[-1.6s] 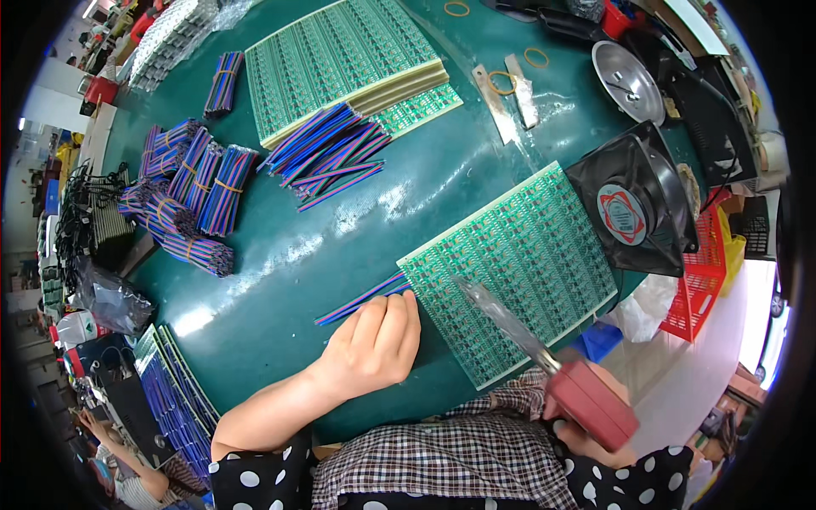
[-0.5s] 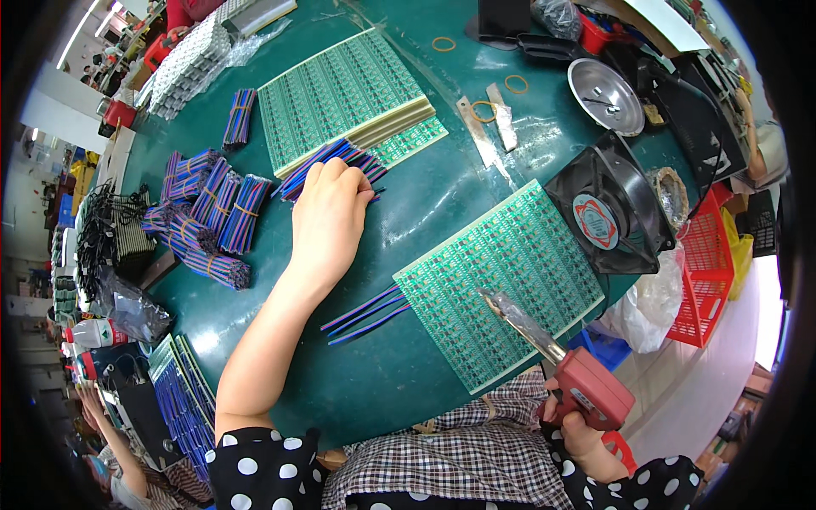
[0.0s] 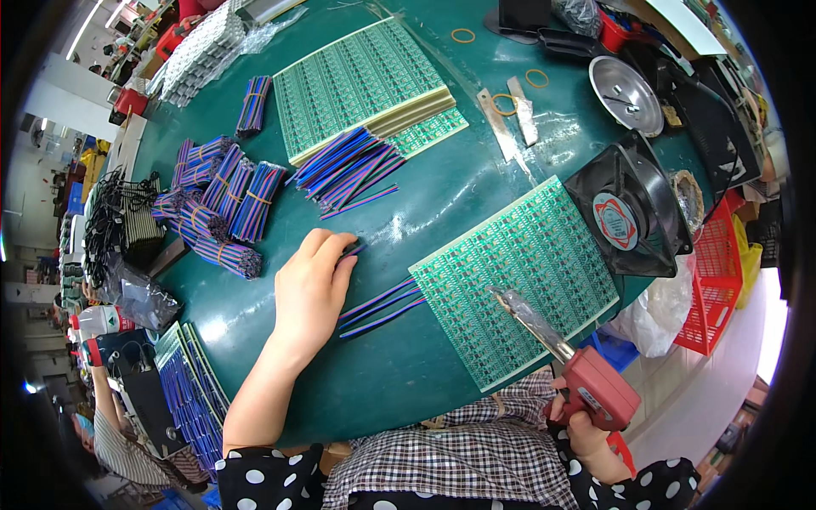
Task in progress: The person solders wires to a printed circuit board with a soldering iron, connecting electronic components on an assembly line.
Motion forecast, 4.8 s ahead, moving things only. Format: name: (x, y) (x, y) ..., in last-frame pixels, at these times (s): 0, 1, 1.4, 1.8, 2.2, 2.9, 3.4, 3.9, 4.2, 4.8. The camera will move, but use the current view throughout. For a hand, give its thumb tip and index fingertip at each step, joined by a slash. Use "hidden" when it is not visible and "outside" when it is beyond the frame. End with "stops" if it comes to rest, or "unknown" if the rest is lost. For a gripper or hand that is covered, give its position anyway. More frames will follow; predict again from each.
red soldering gun: (587, 376) (588, 373) (586, 374) (583, 375) (581, 376) (568, 390) (550, 389) (544, 390) (549, 396) (554, 392)
blue multicolour ribbon wire: (349, 252) (324, 265) (344, 253) (343, 260) (341, 266) hidden hidden hidden hidden hidden
left hand: (350, 257)/(352, 245) (331, 238)/(336, 227) (347, 252)/(355, 252) (353, 262)/(359, 263) (356, 265)/(356, 252) (406, 335)/(421, 310) (404, 332)/(418, 309) stops
right hand: (569, 420)/(571, 363) (573, 421)/(572, 365) (562, 420)/(575, 360) (566, 421)/(563, 372) (569, 420)/(561, 372) (538, 433)/(563, 364) (524, 429)/(541, 365) (518, 429)/(539, 367) (519, 437)/(537, 378) (524, 433)/(539, 374)

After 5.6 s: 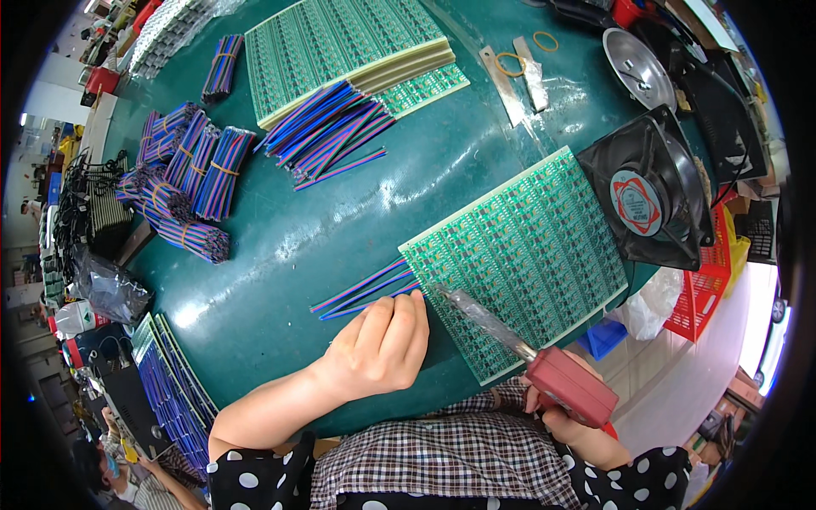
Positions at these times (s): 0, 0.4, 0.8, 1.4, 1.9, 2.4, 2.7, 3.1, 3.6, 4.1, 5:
red soldering gun: (556, 376) (570, 370) (575, 369) (575, 370) (577, 375) (556, 383) (554, 381) (550, 382) stops
blue multicolour ribbon wire: hidden (337, 340) (372, 317) stops
blue multicolour ribbon wire: (340, 170) (340, 170) (343, 178) (346, 189) (433, 305) (334, 349) hidden hidden hidden hidden hidden
left hand: (405, 313)/(411, 297) (399, 322)/(414, 298) (364, 173)/(367, 156) (345, 198)/(347, 187) (408, 309)/(422, 306) (402, 326)/(417, 303) (402, 332)/(418, 305) (404, 330)/(420, 301) stops
right hand: (520, 421)/(540, 356) (532, 416)/(556, 350) (555, 415)/(562, 346) (556, 414)/(560, 348) (551, 422)/(559, 354) (528, 426)/(543, 361) (526, 423)/(541, 359) (522, 424)/(538, 362) stops

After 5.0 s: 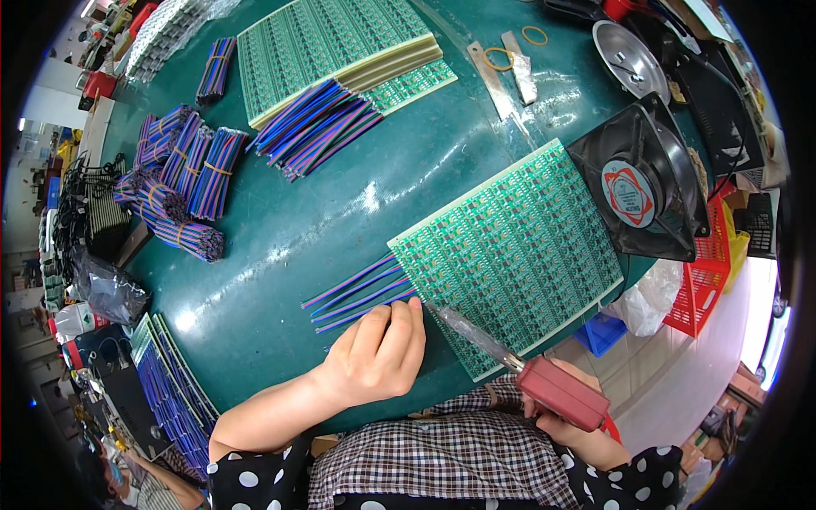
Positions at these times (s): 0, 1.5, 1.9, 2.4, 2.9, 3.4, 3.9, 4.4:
red soldering gun: (546, 382) (544, 367) (583, 396) (728, 324) (584, 388) (551, 371) (563, 372) (581, 357)
blue multicolour ribbon wire: hidden (330, 356) hidden hidden hidden hidden hidden (369, 328)
left hand: (398, 322)/(411, 301) (403, 316)/(407, 304) (403, 318)/(412, 297) (393, 316)/(403, 290) (401, 325)/(413, 296) (410, 318)/(413, 304) (403, 328)/(416, 299) (354, 177)/(354, 160)
right hand: (519, 423)/(534, 361) (515, 404)/(531, 357) (541, 437)/(559, 387) (702, 333)/(721, 319) (542, 422)/(560, 375) (516, 405)/(542, 351) (520, 410)/(548, 356) (557, 403)/(564, 339)

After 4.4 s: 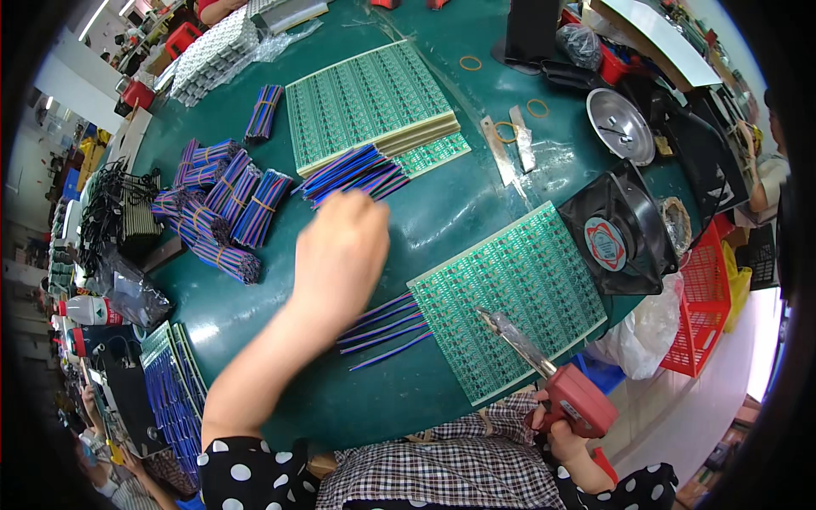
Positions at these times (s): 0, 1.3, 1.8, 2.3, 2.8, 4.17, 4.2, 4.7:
red soldering gun: (570, 389) (571, 399) (543, 413) (538, 413) (535, 417) (548, 414) (547, 415) (561, 410)
left hand: (380, 228)/(381, 214) (409, 334)/(414, 327) (410, 360)/(423, 341) (408, 361)/(424, 341) (411, 360)/(424, 341) stops
right hand: (547, 429)/(556, 375) (548, 437)/(558, 382) (516, 448)/(534, 392) (511, 450)/(526, 395) (511, 454)/(528, 399) (516, 452)/(534, 397) (517, 453)/(535, 396) (528, 451)/(548, 391)

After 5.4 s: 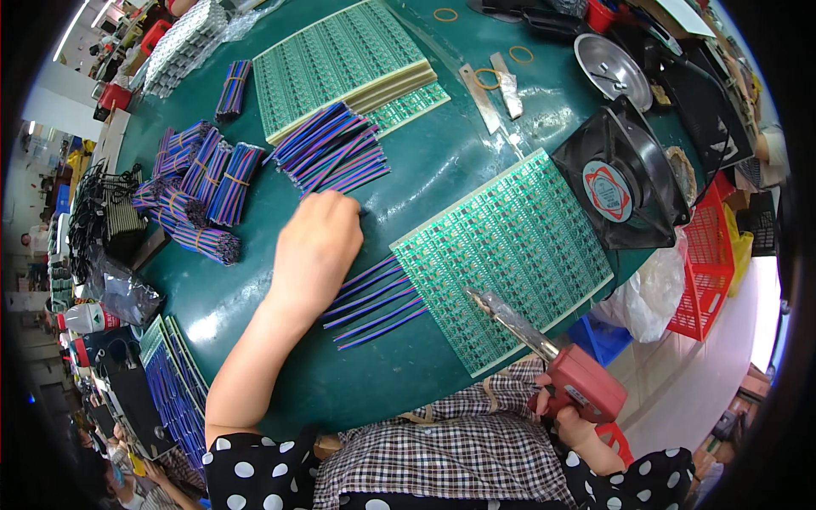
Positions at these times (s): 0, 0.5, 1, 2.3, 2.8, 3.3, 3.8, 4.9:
red soldering gun: (574, 372) (567, 387) (558, 393) (551, 400) (547, 400) (554, 398) (550, 394) (581, 395)
blue multicolour ribbon wire: (387, 282) (426, 315) hidden hidden hidden hidden hidden hidden
left hand: (350, 220)/(352, 207) (413, 340)/(426, 322) unknown
right hand: (550, 417)/(553, 355) (547, 430)/(555, 364) (524, 431)/(542, 371) (523, 439)/(538, 378) (518, 437)/(535, 379) (525, 437)/(542, 378) (522, 434)/(537, 374) (545, 428)/(554, 390)

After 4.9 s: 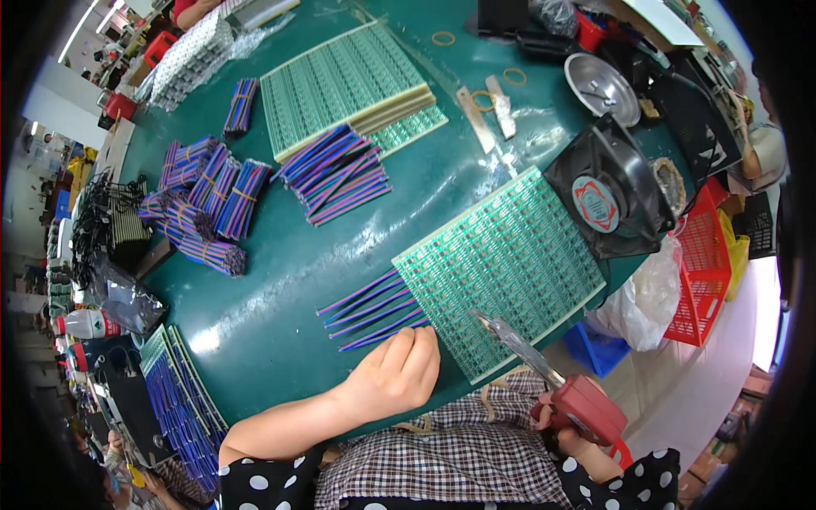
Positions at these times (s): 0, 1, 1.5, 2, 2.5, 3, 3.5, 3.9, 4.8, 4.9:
red soldering gun: (576, 399) (698, 331) (618, 370) (593, 373) (579, 395) (556, 400) (546, 400) (546, 408) (581, 384) (587, 377)
blue multicolour ribbon wire: hidden (381, 196) (366, 238) (402, 290) (440, 344) hidden hidden hidden hidden (365, 374)
left hand: (415, 353)/(428, 330) (375, 200)/(371, 193) (359, 250)/(358, 238) (353, 263)/(356, 251) (416, 360)/(429, 343) (410, 359)/(428, 334) (414, 358)/(428, 335) (412, 354)/(428, 335) (419, 357)/(429, 337) (422, 361)/(428, 339)
right hand: (543, 432)/(549, 397) (697, 349)/(696, 319) (604, 411)/(605, 358) (578, 412)/(575, 362) (558, 433)/(557, 385) (528, 435)/(540, 386) (519, 430)/(534, 380) (514, 447)/(535, 394) (556, 427)/(562, 375) (564, 418)/(567, 367)

